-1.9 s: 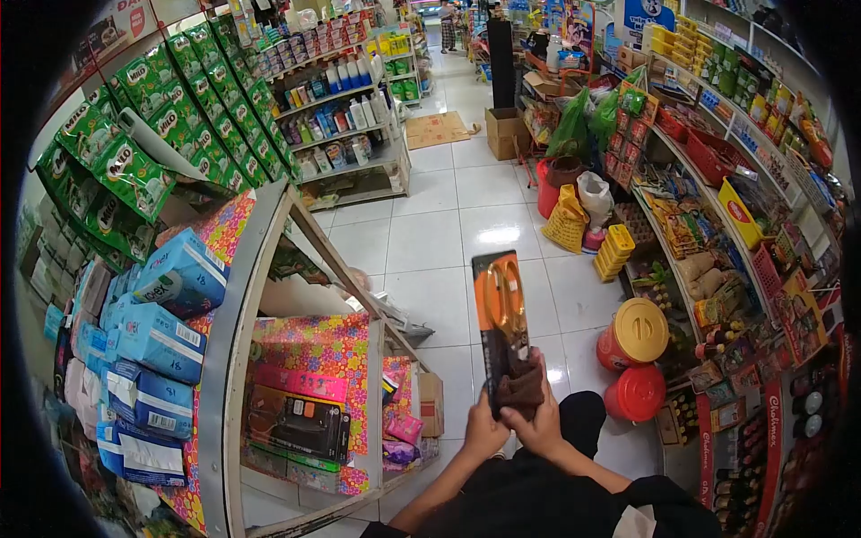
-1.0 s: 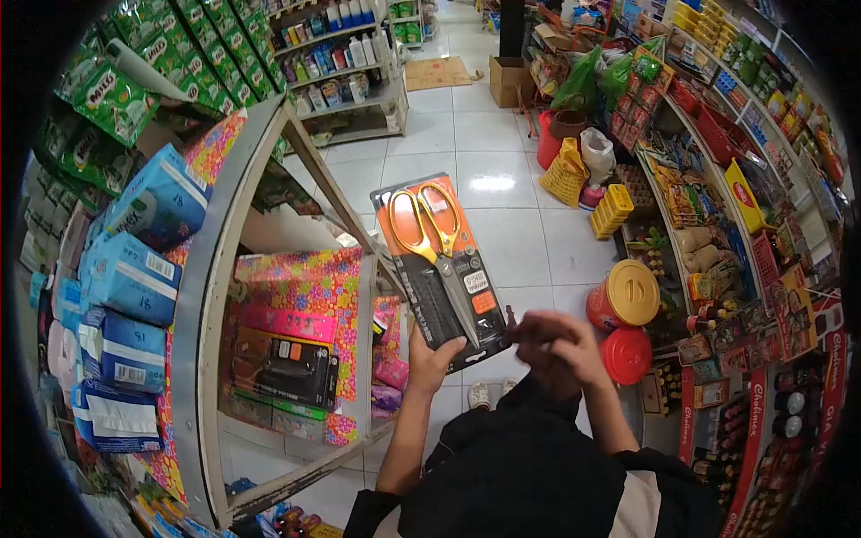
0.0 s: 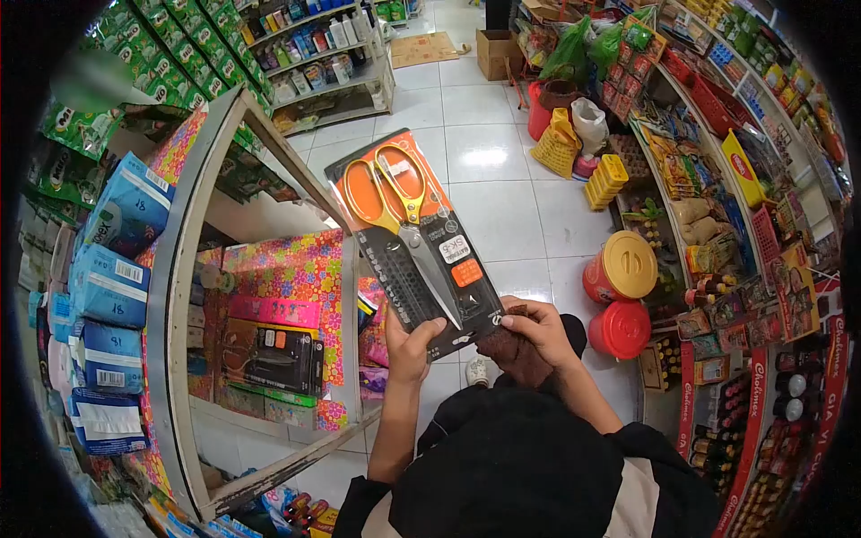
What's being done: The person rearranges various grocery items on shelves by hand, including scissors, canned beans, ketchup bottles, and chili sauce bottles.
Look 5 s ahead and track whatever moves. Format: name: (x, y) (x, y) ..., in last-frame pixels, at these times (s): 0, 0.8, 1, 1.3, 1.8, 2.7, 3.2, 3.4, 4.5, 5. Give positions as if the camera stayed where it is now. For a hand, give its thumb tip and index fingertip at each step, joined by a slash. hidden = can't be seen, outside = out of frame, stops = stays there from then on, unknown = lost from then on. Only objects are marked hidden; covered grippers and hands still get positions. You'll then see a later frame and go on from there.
gold-handled scissors in orange and black pack: (416, 245) (415, 254) (414, 265) (405, 284) (419, 273) (434, 263) (449, 278) (446, 288) (430, 340) (448, 351)
brown cloth: (517, 355) (515, 366) (514, 367) (504, 369) (512, 367) (521, 368) (519, 373) (510, 383) stops
left hand: (440, 321)/(419, 283) (431, 347)/(418, 300) (389, 332)/(409, 303) (378, 323)/(393, 313) (392, 317)/(395, 313) (393, 301)/(397, 300) (411, 308)/(420, 301) (423, 319)/(438, 311) (445, 354)/(466, 364) (449, 355)/(475, 366)
right hand: (504, 322)/(493, 314) (494, 338)/(487, 327) (493, 336)/(485, 324) (479, 340)/(472, 328) (489, 339)/(484, 328) (507, 330)/(502, 318) (503, 341)/(499, 330) (495, 356)/(490, 344) (484, 346)/(475, 344) (481, 358)/(468, 343)

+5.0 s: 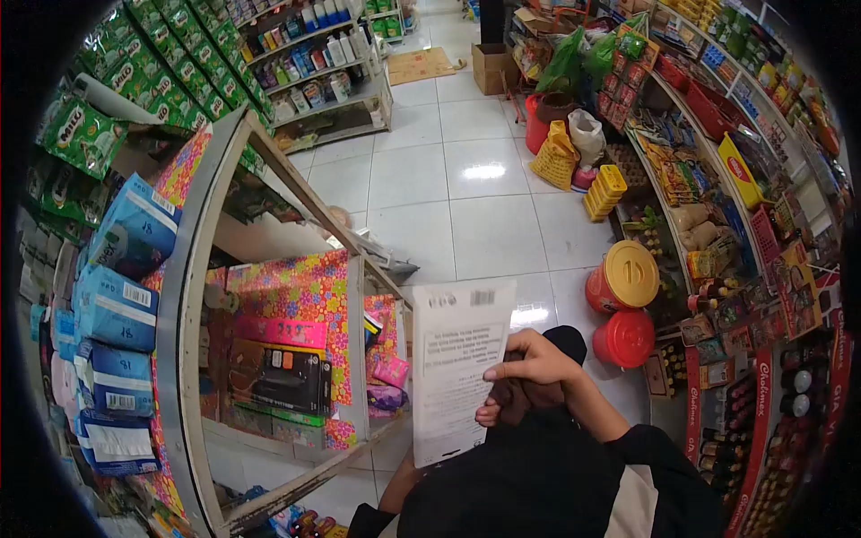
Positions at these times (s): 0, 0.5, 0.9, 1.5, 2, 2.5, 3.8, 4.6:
gold-handled scissors in orange and black pack: (457, 370) (500, 342) (478, 334) (475, 317) (522, 266) (553, 231) (586, 249) (604, 252)
brown cloth: (525, 397) (543, 385) (541, 379) (542, 349) (579, 298) (597, 247) (622, 271) (627, 270)
left hand: (459, 374)/(485, 383) (435, 311)/(450, 306) (473, 338)/(460, 318) (469, 315)/(461, 300) (517, 261)/(511, 253) (555, 225)/(540, 225) (588, 244)/(572, 243) (609, 252)/(590, 246)
right hand: (491, 375)/(477, 361) (529, 357)/(519, 341) (511, 356)/(498, 332) (517, 328)/(512, 316) (559, 274)/(556, 270) (588, 228)/(584, 215) (616, 244)/(612, 234) (619, 241)/(615, 229)

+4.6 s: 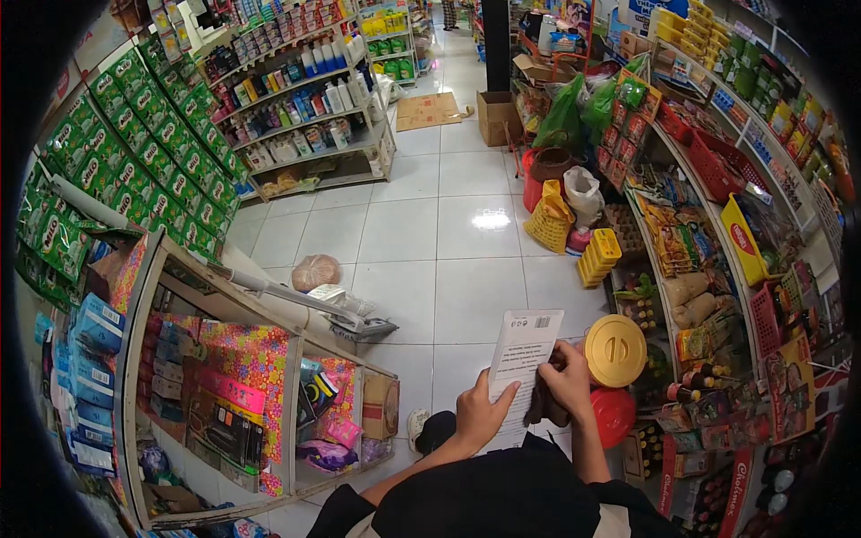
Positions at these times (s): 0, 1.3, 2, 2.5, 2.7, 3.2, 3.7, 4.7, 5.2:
gold-handled scissors in orange and black pack: (518, 379) (503, 389) (486, 384) (453, 362) (413, 341) (489, 370) (435, 357) (467, 392) (400, 367)
brown cloth: (548, 398) (543, 384) (515, 441) (508, 436) (506, 430) (518, 344) (466, 399) (502, 334) (450, 402)
left hand: (516, 385)/(499, 373) (501, 405)/(490, 380) (476, 411)/(464, 377) (459, 383)/(448, 367) (420, 357)/(403, 342) (493, 394)/(476, 361) (436, 383)/(425, 357) (451, 398)/(460, 385) (368, 376)/(393, 367)
right hand: (544, 365)/(545, 348) (545, 337)/(546, 324) (503, 420)/(500, 422) (496, 416)/(496, 413) (501, 415)/(503, 412) (517, 329)/(518, 316) (456, 390)/(459, 377) (490, 321)/(503, 296) (440, 411)/(440, 387)

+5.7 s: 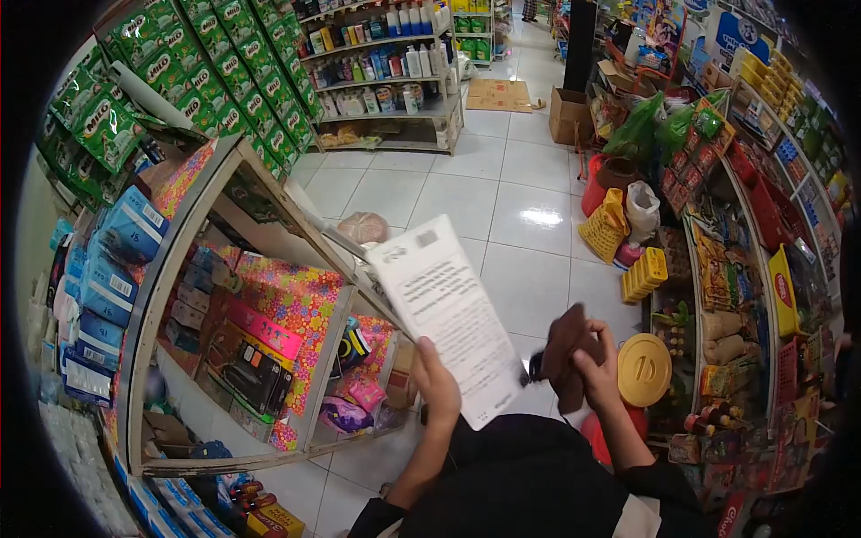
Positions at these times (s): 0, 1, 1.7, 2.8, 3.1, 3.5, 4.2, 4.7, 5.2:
gold-handled scissors in orange and black pack: (447, 320) (546, 344) (515, 295) (598, 344) (618, 329) (563, 341) (375, 326) (301, 311) (312, 316)
brown cloth: (566, 354) (545, 345) (540, 353) (577, 365) (613, 378) (607, 360) (470, 415) (469, 426) (474, 422)
left hand: (418, 340)/(439, 329) (526, 346)/(533, 342) (477, 301)/(499, 302) (573, 359)/(582, 397) (553, 380)/(560, 359) (543, 389)/(537, 366) (394, 394)/(370, 377) (306, 341)/(305, 331) (318, 331)/(324, 327)
right hand: (572, 356)/(580, 331) (544, 342)/(556, 301) (510, 379)/(520, 329) (619, 339)/(595, 328) (633, 342)/(623, 332) (592, 347)/(601, 336) (481, 381)/(472, 384) (465, 411)/(462, 408) (466, 412)/(468, 415)

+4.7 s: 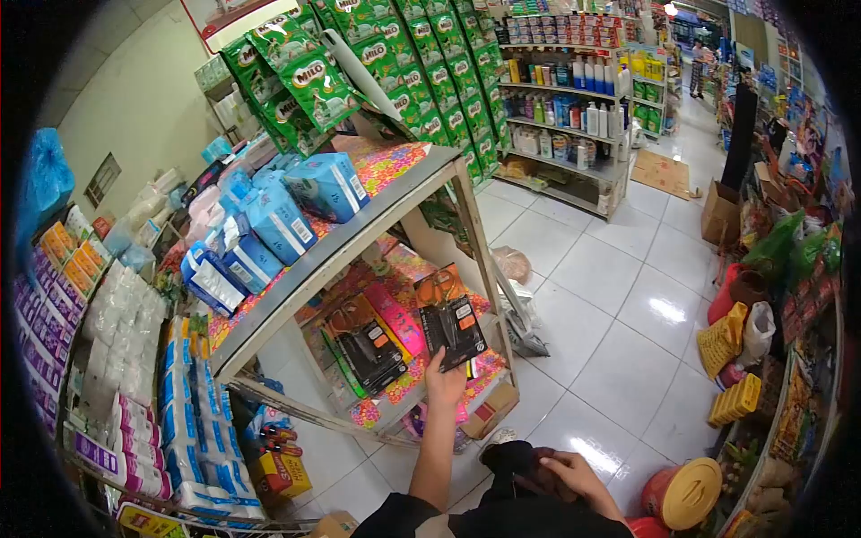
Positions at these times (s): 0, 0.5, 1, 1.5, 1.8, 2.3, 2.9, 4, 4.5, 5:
gold-handled scissors in orange and black pack: (449, 320) (452, 327) (455, 333) (435, 314) (437, 307) (437, 307) (437, 307) (437, 307) (437, 307) hidden
brown cloth: (541, 475) (546, 473) (552, 473) (562, 469) (559, 457) (474, 422) (400, 440) (418, 393) (422, 389) (449, 384)
dark pack of scissors: (366, 346) (366, 346) (366, 346) (366, 346) (366, 346) (366, 346) (377, 360) (412, 338) (410, 336) (444, 336)
left hand: (440, 347)/(443, 338) (451, 342)/(456, 341) (464, 350)/(482, 353) (455, 328)/(468, 335) (552, 430)/(544, 399) (457, 410)/(457, 406) (408, 414)/(405, 408) (389, 353)/(408, 359) (405, 352)/(410, 356) (443, 350)/(438, 341)
right hand: (545, 461)/(542, 458) (545, 462)/(543, 466) (555, 455)/(550, 458) (574, 446)/(565, 449) (578, 436)/(562, 438) (466, 386)/(471, 382) (384, 355)/(386, 365) (424, 322)/(451, 311) (421, 331)/(423, 313) (463, 330)/(468, 315)

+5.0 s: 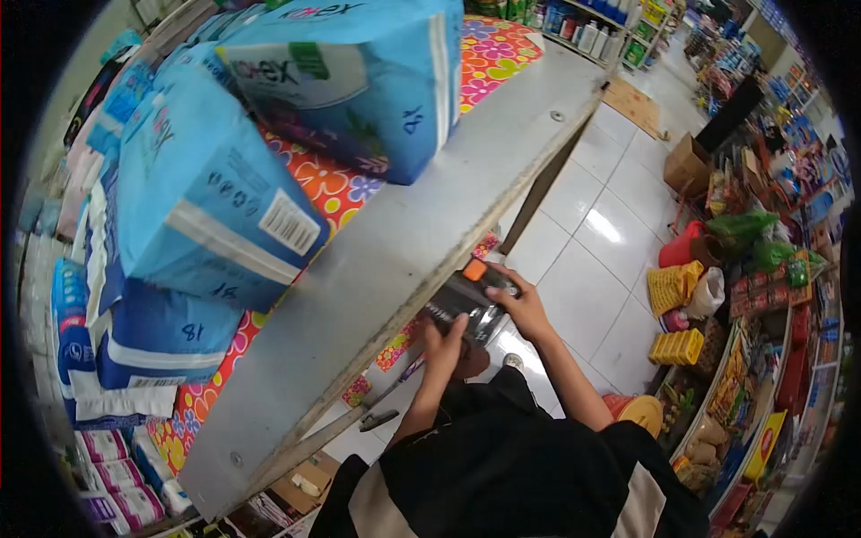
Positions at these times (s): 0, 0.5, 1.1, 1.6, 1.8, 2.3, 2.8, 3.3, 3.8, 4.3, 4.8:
brown cloth: (470, 359) (484, 347) (505, 374) (538, 375) (572, 372) (671, 430) (694, 428) (743, 370) (772, 398) (770, 400) hidden
dark pack of scissors: (461, 299) (472, 274) (468, 256) (501, 291) hidden hidden hidden hidden hidden hidden hidden
left hand: (461, 316)/(447, 299) (482, 296)/(467, 291) (547, 319)/(545, 324) (579, 313)/(577, 317) (598, 337)/(594, 340) unknown
right hand: (488, 292)/(489, 268) (509, 284)/(515, 263) (462, 280)/(478, 251) (552, 323)/(536, 316) (584, 381)/(573, 373) (680, 434)/(678, 425) (703, 431)/(696, 426) (750, 371)/(743, 370) (773, 411)/(770, 408) (774, 407)/(771, 406) (791, 344)/(788, 344)

